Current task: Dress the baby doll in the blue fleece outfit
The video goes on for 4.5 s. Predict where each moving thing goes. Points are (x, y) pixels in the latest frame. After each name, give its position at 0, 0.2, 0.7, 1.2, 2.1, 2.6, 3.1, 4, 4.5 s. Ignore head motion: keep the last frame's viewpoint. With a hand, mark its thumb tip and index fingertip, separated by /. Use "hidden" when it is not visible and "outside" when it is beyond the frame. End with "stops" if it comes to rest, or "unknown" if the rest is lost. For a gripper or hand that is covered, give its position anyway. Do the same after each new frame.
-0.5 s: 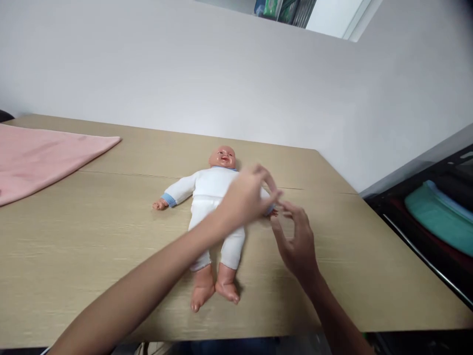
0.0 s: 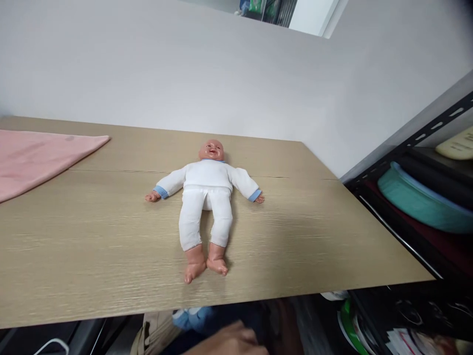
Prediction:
blue fleece overalls: (194, 319) (236, 322) (222, 349) hidden (226, 263) (220, 268) (198, 278) (207, 290) (199, 292)
left hand: outside (217, 340)/(229, 312) unknown
right hand: (266, 306)/(263, 298) (260, 311)/(257, 309) outside unknown

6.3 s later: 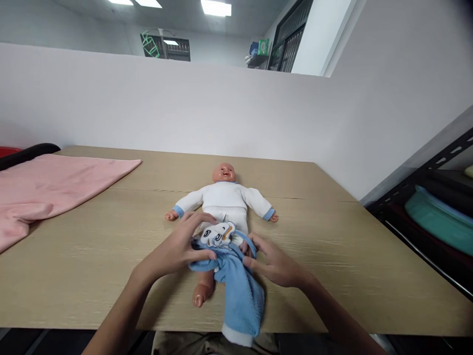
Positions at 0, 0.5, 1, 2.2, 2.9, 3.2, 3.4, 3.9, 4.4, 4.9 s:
blue fleece overalls: (231, 268) (245, 271) (236, 276) (242, 265) (256, 280) (256, 276) (252, 270) (247, 259) (246, 257) (242, 258)
left hand: (218, 251)/(217, 226) (238, 249)/(240, 238) (233, 260)/(240, 252) (236, 267)/(237, 261) (246, 279)/(250, 261) (247, 276)/(249, 257) (243, 270)/(248, 252) (244, 265)/(248, 251) (247, 269)/(246, 254) (235, 262)/(230, 241)
right hand: (243, 261)/(242, 252) (252, 247)/(251, 254) (252, 328)/(239, 279) (250, 280)/(248, 261) (270, 299)/(266, 277) (267, 293)/(266, 277) (263, 288)/(264, 275) (261, 258)/(258, 244) (268, 271)/(267, 247) (262, 256)/(261, 251)

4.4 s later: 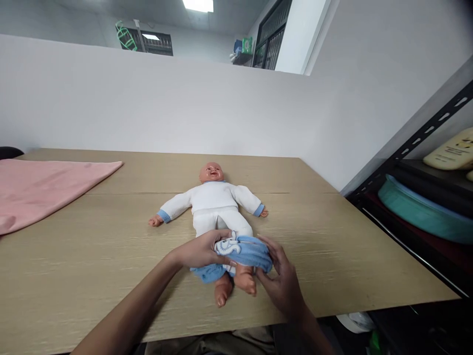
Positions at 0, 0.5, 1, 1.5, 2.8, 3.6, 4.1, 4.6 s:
blue fleece overalls: (236, 254) (232, 255) (224, 245) (218, 224) (213, 220) stops
left hand: (237, 266)/(236, 251) (225, 260)/(219, 240) (199, 236)/(198, 239) (205, 199)/(204, 201) (200, 197)/(198, 200) (194, 204)/(198, 198) (189, 194)/(193, 196) (188, 193)/(190, 194)
right hand: (259, 265)/(256, 242) (251, 252)/(251, 246) (238, 227)/(240, 225) (230, 196)/(233, 199) (233, 193)/(235, 197) (239, 198)/(234, 199) (242, 195)/(242, 198) (185, 182)/(182, 184)

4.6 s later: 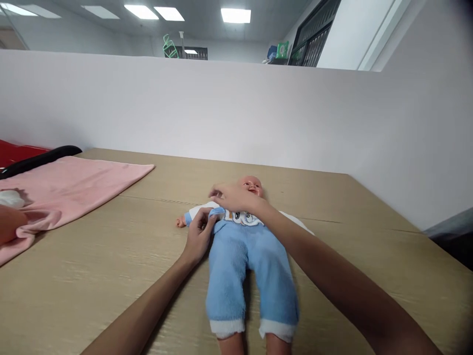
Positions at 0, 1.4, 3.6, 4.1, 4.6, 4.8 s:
blue fleece overalls: (248, 254) (245, 257) (253, 263) stops
left hand: (217, 214)/(218, 214) (209, 207)/(208, 211) unknown
right hand: (214, 198)/(210, 199) (219, 210)/(217, 208) (232, 208)/(239, 211) (244, 207)/(244, 204) (269, 227)/(269, 226) (305, 234)/(303, 232)

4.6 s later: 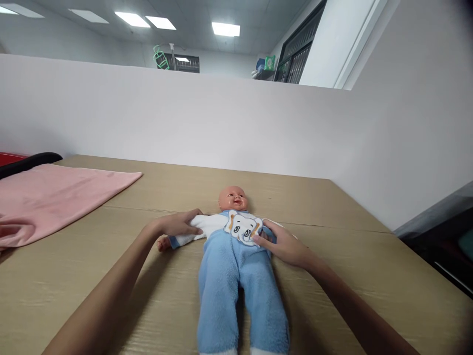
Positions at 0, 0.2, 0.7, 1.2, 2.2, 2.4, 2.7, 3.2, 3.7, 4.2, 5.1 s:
left hand: (201, 232)/(204, 220) (213, 221)/(217, 212) (271, 234)/(269, 231) (277, 228)/(272, 227) (261, 214)/(257, 214) (260, 215)/(257, 213) (254, 214)/(257, 211) (248, 219)/(257, 216) (247, 220)/(256, 217) (253, 219)/(252, 216) (216, 238)/(210, 244)
right hand: (254, 234)/(255, 232) (288, 239)/(287, 237) (297, 249)/(303, 235) (271, 247)/(267, 235) unknown

